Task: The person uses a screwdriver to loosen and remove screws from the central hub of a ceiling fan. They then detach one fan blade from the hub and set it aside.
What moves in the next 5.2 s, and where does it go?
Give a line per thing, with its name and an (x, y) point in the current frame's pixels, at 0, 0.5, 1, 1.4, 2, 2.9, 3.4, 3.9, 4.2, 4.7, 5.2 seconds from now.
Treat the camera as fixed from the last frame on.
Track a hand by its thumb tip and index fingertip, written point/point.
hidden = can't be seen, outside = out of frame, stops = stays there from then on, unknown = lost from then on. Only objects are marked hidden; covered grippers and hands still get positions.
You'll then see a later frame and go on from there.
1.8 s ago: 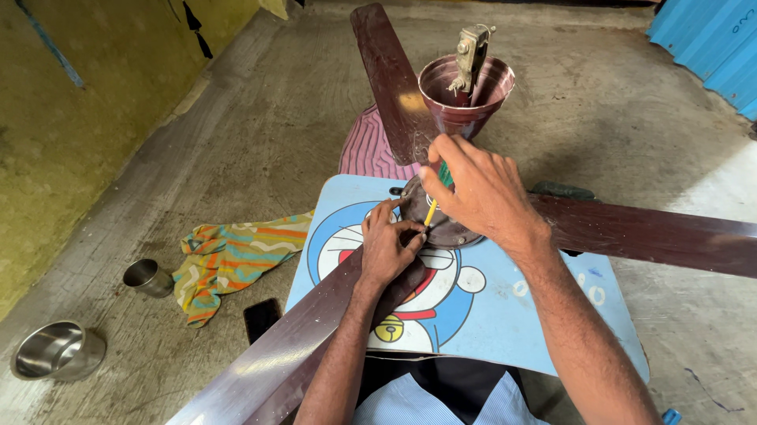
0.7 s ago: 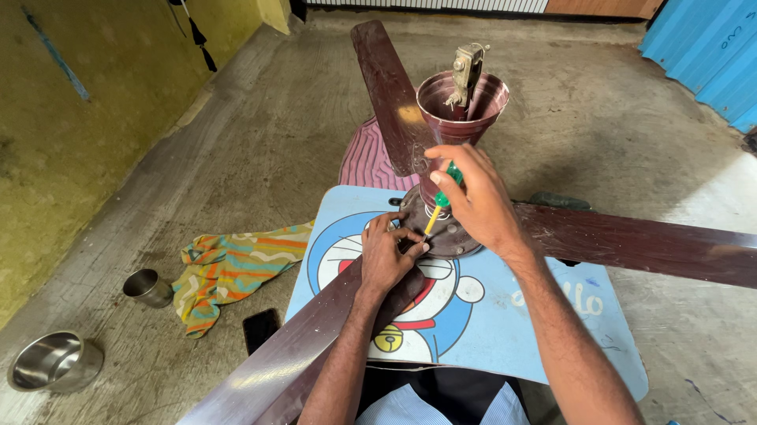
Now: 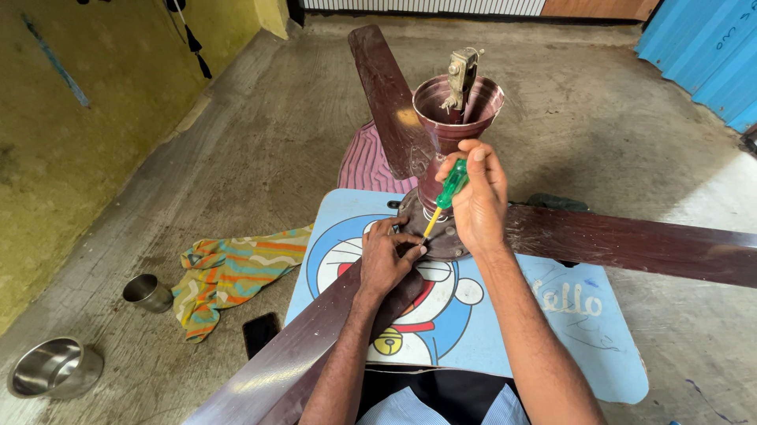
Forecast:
green and yellow screwdriver: (444, 201) (447, 201) (450, 204) (448, 203) (449, 200) (454, 207) (483, 225) (484, 254) (469, 215) (456, 215) (461, 217)
left hand: (425, 252)/(420, 240) (428, 253)/(420, 241) (427, 252)/(421, 239) (427, 252)/(420, 241) (424, 253)/(420, 240) (427, 255)/(416, 244) (425, 248)/(420, 246) (427, 259)/(423, 251) (395, 238)/(398, 224) (417, 251)/(417, 242) (429, 261)/(425, 255)
right hand: (480, 154)/(462, 154) (473, 162)/(464, 155) (480, 158)/(465, 167) (491, 163)/(461, 161) (457, 166)/(462, 157) (493, 161)/(471, 168) (471, 170)/(465, 175) (446, 205)/(446, 206) (475, 178)/(473, 172) (447, 181)/(448, 179) (454, 181)/(453, 179)

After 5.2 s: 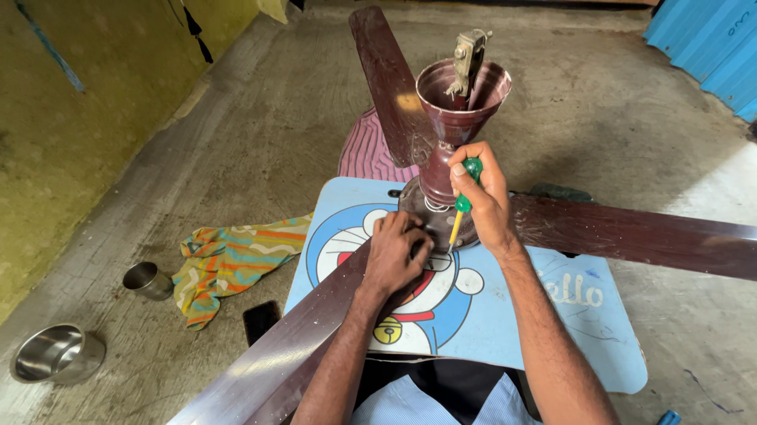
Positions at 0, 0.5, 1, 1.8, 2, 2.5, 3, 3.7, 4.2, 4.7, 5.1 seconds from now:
green and yellow screwdriver: (462, 204) (465, 204) (471, 202) (462, 197) (459, 192) (418, 191) (416, 183) (411, 176) (411, 174) (411, 176) (413, 186)
maroon fan blade: (290, 349) (298, 331) (304, 324) (300, 330) (297, 333) (293, 339) (295, 333) (294, 336) (278, 357) stops
left hand: (429, 249)/(425, 243) (427, 259)/(426, 253) (428, 263)/(422, 255) (405, 225)/(399, 208) (407, 227)/(405, 211) (406, 228)/(405, 219) stops
right hand: (455, 167)/(455, 165) (458, 165)/(456, 165) (467, 165)/(465, 164) (467, 158)/(463, 146) (451, 160)/(447, 153) (411, 160)/(406, 157) (402, 158)/(402, 139) (398, 157)/(408, 130) (400, 155)/(406, 129) (404, 154)/(404, 137) (402, 134)/(407, 158)

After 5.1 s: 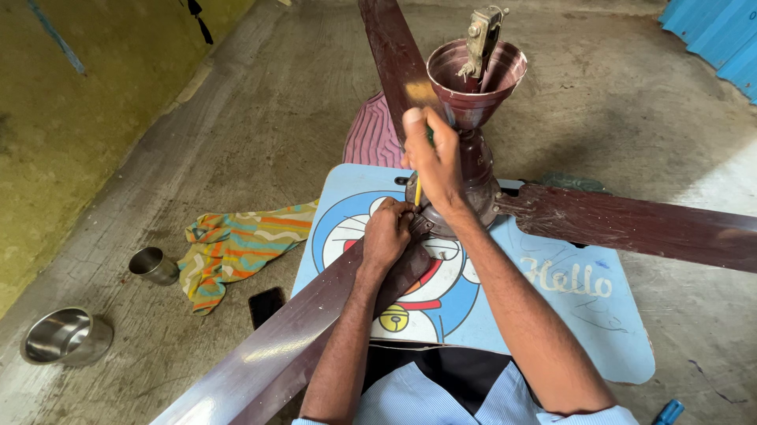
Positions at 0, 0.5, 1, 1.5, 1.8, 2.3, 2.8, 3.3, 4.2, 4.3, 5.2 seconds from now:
green and yellow screwdriver: (421, 172) (425, 178) (419, 174) (423, 167) (424, 168) (423, 164) (424, 169) (418, 168) (418, 163) (418, 187) (421, 189)
maroon fan blade: (285, 341) (287, 340) (286, 341) (287, 342) (287, 339) (285, 342) (285, 344) (285, 341) (287, 338) (290, 335) (302, 325)
left hand: (410, 215)/(413, 207) (411, 217)/(413, 209) (411, 218)/(412, 210) (431, 228)/(415, 209) (424, 218)/(417, 209) (427, 216)/(415, 213) (423, 218)/(415, 214) stops
right hand: (412, 118)/(416, 143) (425, 109)/(436, 149) (410, 119)/(417, 156) (411, 129)/(430, 121) (413, 135)/(430, 129) (407, 146)/(419, 117) (410, 152)/(419, 136) (403, 164)/(412, 142) (399, 138)/(408, 138) (406, 122)/(405, 136) (406, 120)/(417, 131)

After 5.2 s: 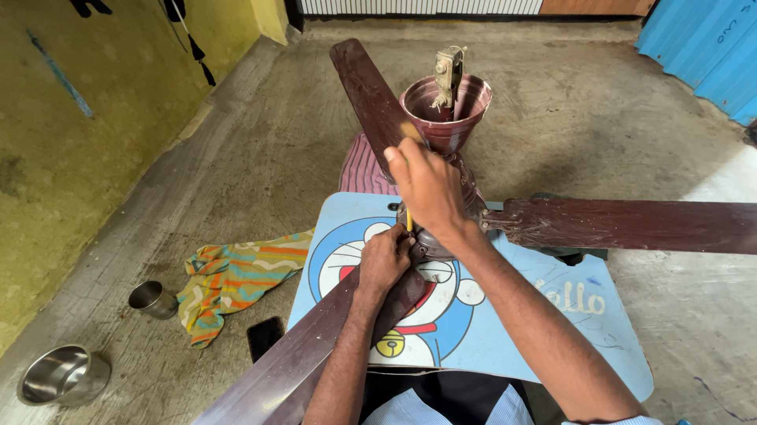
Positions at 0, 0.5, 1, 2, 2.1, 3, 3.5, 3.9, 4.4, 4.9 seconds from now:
green and yellow screwdriver: (409, 216) (414, 203) (407, 216) (429, 197) (429, 196) (384, 207) (383, 226) (386, 225) (378, 227) (392, 210)
maroon fan blade: (298, 355) (300, 353) (300, 352) (297, 353) (297, 353) (298, 355) (289, 351) (272, 351) (281, 349) (281, 354)
left hand: (411, 241)/(404, 237) (413, 241)/(405, 237) (413, 240)/(403, 238) (414, 241)/(407, 238) (414, 241)/(407, 239) (418, 246)/(409, 244) (420, 256)/(414, 249) (419, 258)/(414, 253) (420, 267)/(419, 253) (420, 263)/(413, 255)
right hand: (391, 152)/(402, 162) (401, 160)/(416, 159) (384, 170)/(394, 168) (430, 168)/(464, 150) (432, 166)/(466, 142) (427, 154)/(458, 116) (432, 162)/(473, 129) (443, 173)/(491, 131) (363, 235)/(372, 189) (378, 216)/(378, 188)

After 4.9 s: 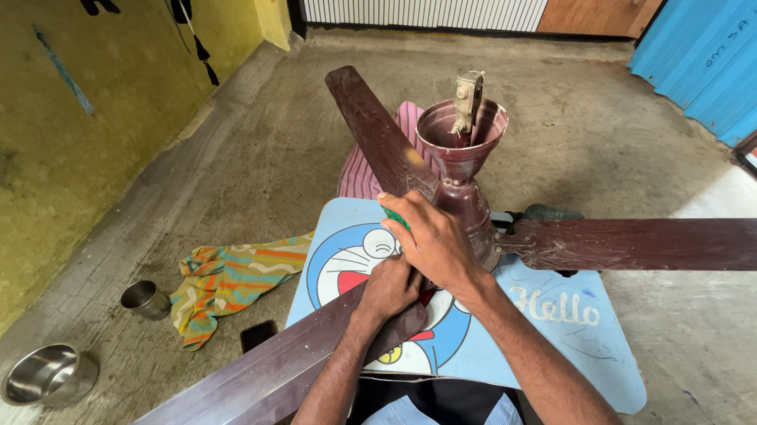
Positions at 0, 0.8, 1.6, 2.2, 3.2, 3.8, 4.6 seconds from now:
green and yellow screwdriver: (399, 221) (406, 219) (421, 224) (418, 226) (419, 229) (441, 218) (442, 217)
left hand: (422, 273)/(415, 265) (424, 271)/(412, 265) (424, 275)/(419, 262) (428, 271)/(415, 265) (425, 276)/(422, 266) (430, 273)/(424, 270) (437, 270)/(427, 267)
right hand: (384, 226)/(385, 199) (392, 217)/(397, 181) (399, 223)/(416, 189) (410, 218)/(410, 188) (416, 220)/(408, 188) (430, 204)/(444, 170) (436, 204)/(440, 166)

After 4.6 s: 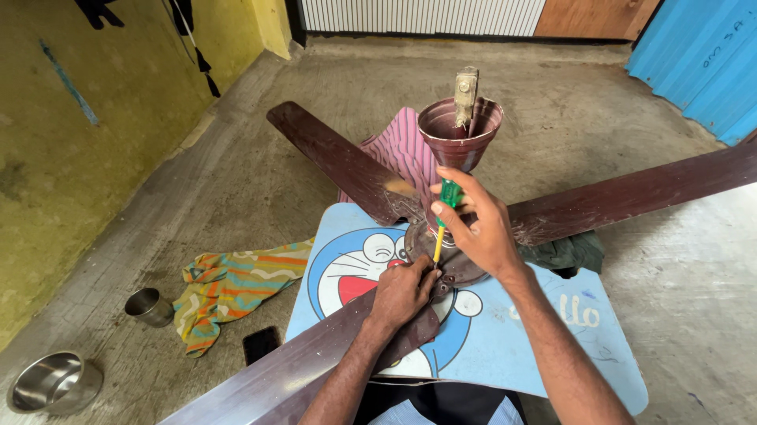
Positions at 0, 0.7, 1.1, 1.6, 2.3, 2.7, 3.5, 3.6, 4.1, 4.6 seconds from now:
maroon fan blade: (296, 368) (320, 368) (322, 367) (317, 378) (329, 380) (313, 372) (298, 366) (294, 366) (285, 364) (283, 363)
right hand: (437, 207)/(441, 170) (442, 204)/(458, 169) (440, 215)/(441, 179) (437, 215)/(450, 180) (447, 214)/(443, 179) (443, 210)/(449, 176) (442, 207)/(440, 166) stops

